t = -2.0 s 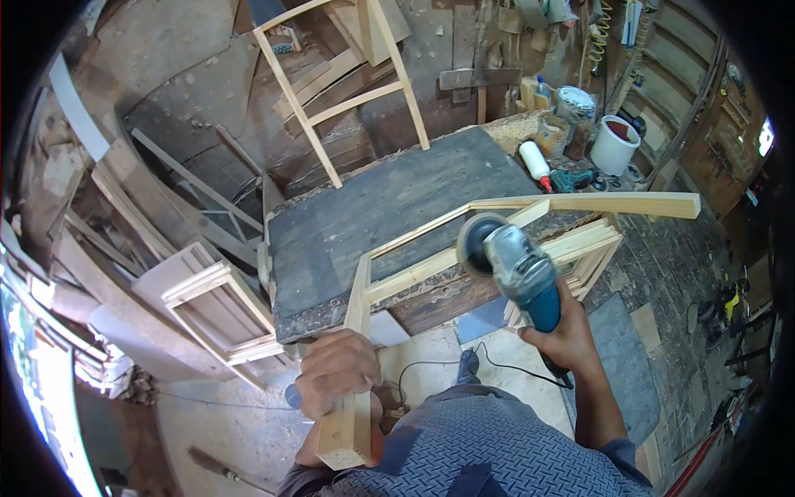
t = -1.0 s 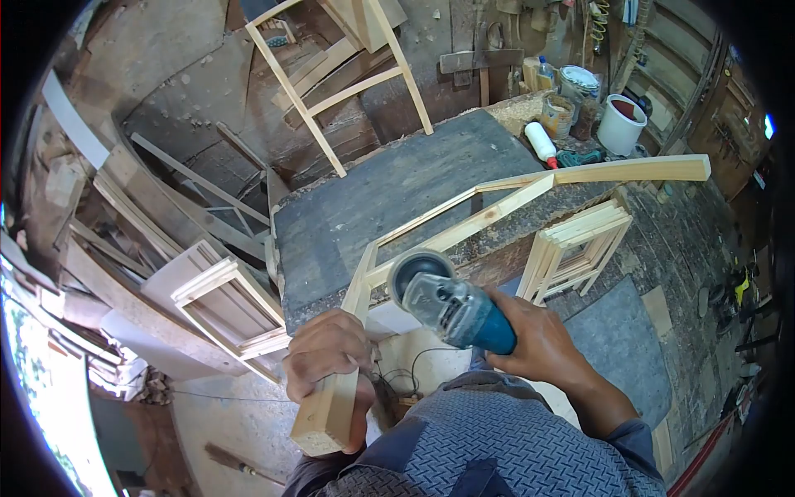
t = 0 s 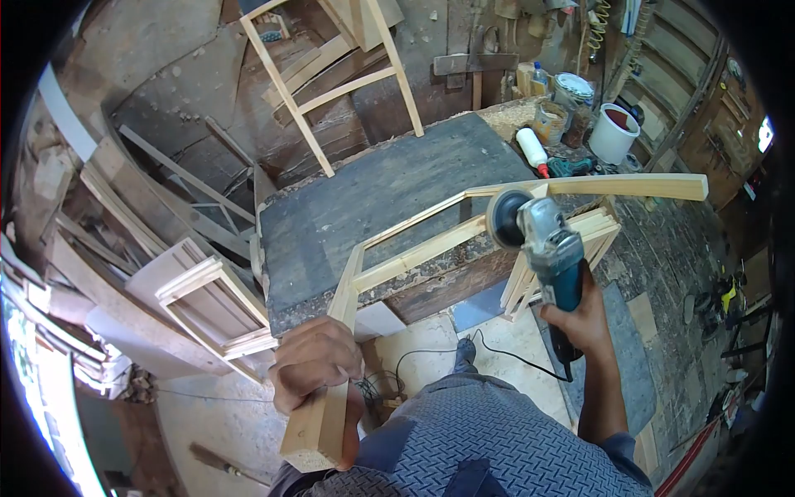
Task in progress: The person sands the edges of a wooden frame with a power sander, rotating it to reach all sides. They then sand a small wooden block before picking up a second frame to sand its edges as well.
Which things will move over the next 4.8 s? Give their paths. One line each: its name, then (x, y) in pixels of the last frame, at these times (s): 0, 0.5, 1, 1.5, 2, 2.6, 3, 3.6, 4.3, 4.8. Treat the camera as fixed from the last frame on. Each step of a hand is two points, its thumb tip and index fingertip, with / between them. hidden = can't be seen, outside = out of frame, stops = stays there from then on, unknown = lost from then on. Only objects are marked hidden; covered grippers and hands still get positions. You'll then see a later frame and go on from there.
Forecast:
light wooden frame with crossbar: (429, 250) (434, 247) (387, 213) (409, 107) (405, 145) (394, 142) (396, 139) (398, 141) (399, 143) (402, 147)
teal and silver power sander: (550, 248) (445, 310) (559, 249) (582, 250) (516, 225) (451, 193) (502, 171) (449, 190) (469, 190) (477, 186)
left hand: (363, 416)/(336, 375) (347, 470)/(329, 370) (280, 394)/(286, 286) (327, 147)/(313, 142) (374, 128)/(372, 103) (352, 136)/(332, 138) stops
right hand: (543, 306)/(568, 257) (478, 359)/(474, 286) (559, 308)/(571, 254) (576, 293)/(585, 259) (516, 259)/(521, 232) (460, 217)/(465, 194) (500, 190)/(510, 178) (454, 212)/(462, 193) (478, 213)/(483, 194) (479, 206)/(488, 189)

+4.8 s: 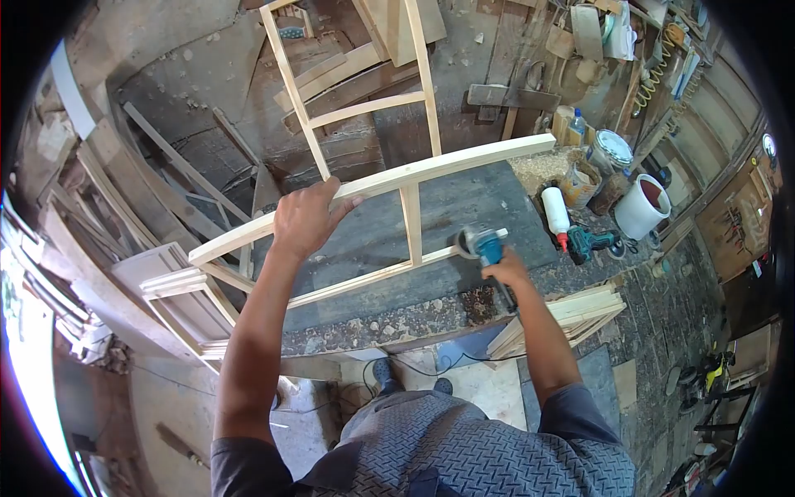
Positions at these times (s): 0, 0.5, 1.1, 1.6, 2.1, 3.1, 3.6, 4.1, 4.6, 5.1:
light wooden frame with crossbar: (411, 220) (415, 225) (376, 243) (297, 246) (275, 245) (289, 236) stops
teal and silver power sander: (488, 251) (513, 246) (431, 311) (344, 297) (304, 301) (386, 288) (381, 284) (310, 304) (353, 292) (358, 296)
left hand: (358, 200)/(329, 198) (361, 205)/(330, 201) (299, 226)/(306, 192) (215, 248)/(224, 216) stops
right hand: (486, 276)/(500, 255) (512, 272)/(522, 251) (431, 339)/(441, 313) (343, 325)/(361, 294) (305, 330)/(323, 295) (377, 315)/(398, 295) (373, 312)/(393, 290) (310, 331)/(326, 301) (350, 323)/(369, 296) (351, 324)/(372, 302)

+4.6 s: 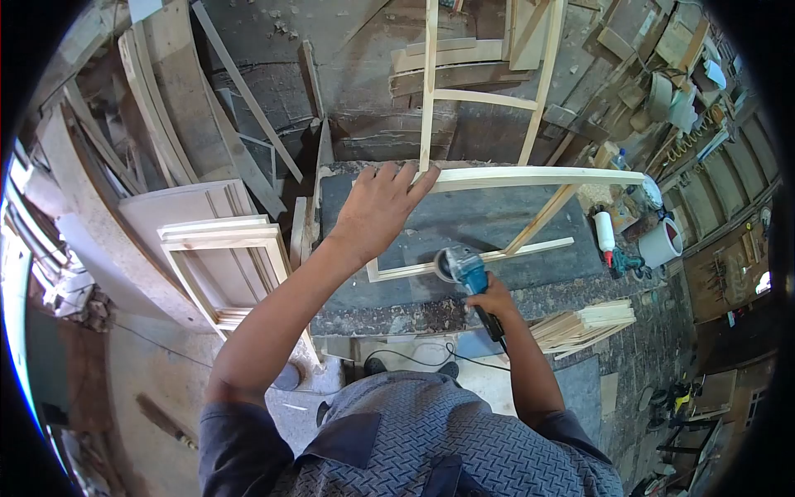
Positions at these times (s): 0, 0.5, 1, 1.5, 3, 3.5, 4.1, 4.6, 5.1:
light wooden frame with crossbar: (542, 217) (542, 215) (538, 203) (551, 209) (540, 210) (535, 218) (636, 192) (631, 229) (634, 234)
teal and silver power sander: (470, 273) (475, 278) (477, 308) (525, 319) (594, 347) (594, 337) (595, 330) (591, 297) (580, 223)
left hand: (394, 202)/(431, 164) (395, 202)/(429, 164) (370, 213)/(346, 172) (376, 228)/(346, 196) (536, 203)/(542, 213) (392, 267)/(371, 273) (605, 41)/(576, 4) (680, 112)/(671, 77) (691, 142)/(677, 102)
right hand: (468, 303)/(481, 279) (469, 305)/(483, 285) (473, 341)/(486, 313) (518, 349)/(525, 326) (582, 371)/(590, 355) (586, 363)/(591, 345) (588, 357)/(592, 338) (585, 328)/(589, 299) (580, 259)/(589, 219)

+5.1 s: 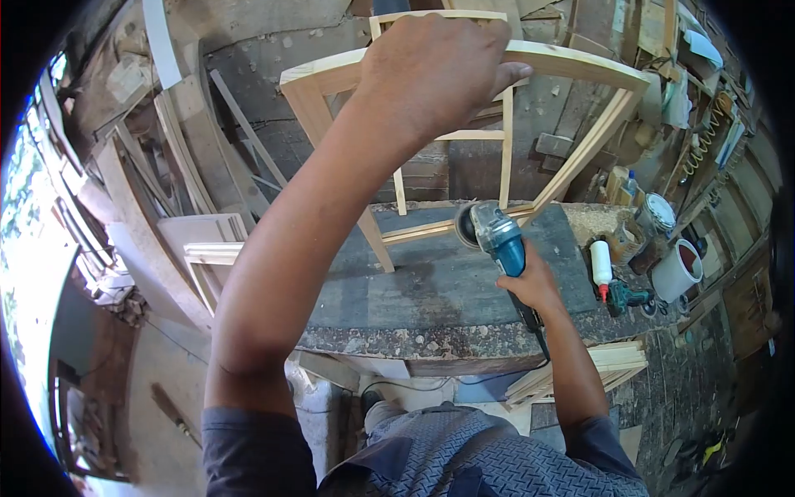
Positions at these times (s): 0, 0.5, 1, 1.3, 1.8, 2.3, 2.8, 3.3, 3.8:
light wooden frame with crossbar: (450, 225) (451, 219) (453, 217) (453, 215) (478, 215) (459, 220) (473, 220) (438, 220) (435, 221)
teal and silver power sander: (502, 242) (440, 243) (438, 250) (505, 240) (540, 234) (510, 244) (466, 267) (504, 244) (438, 252)
left hand: (508, 83)/(478, 50) (521, 79)/(480, 65) (524, 81)/(484, 61) (530, 87)/(482, 72) (537, 91)/(488, 69) (542, 89)/(493, 72) (545, 90)/(490, 74) (525, 81)/(489, 62) (513, 83)/(482, 65)
right hand: (500, 282)/(519, 238) (448, 285)/(460, 232) (450, 291)/(459, 237) (505, 282)/(521, 240) (533, 268)/(553, 235) (506, 280)/(522, 244) (474, 308)/(485, 263) (503, 280)/(518, 243) (443, 287)/(450, 240)

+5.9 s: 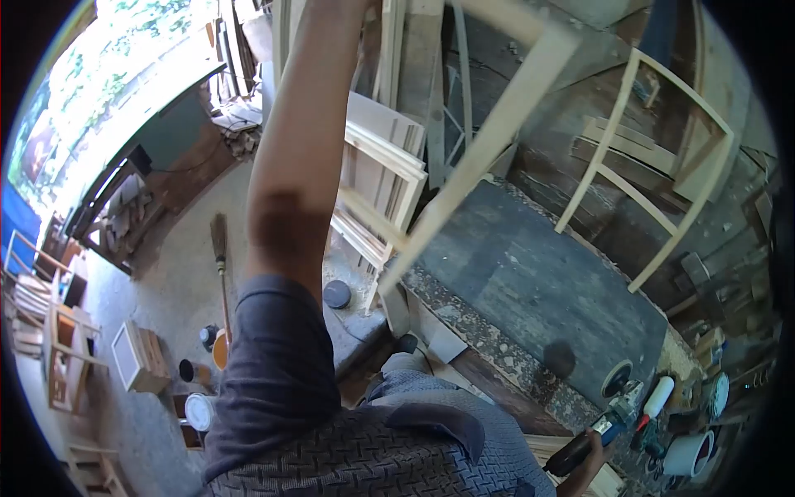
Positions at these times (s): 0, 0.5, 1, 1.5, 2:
light wooden frame with crossbar: hidden (327, 200) (355, 198) (355, 237) (352, 252)
teal and silver power sander: hidden (580, 343) (544, 302) (552, 304) (538, 297)

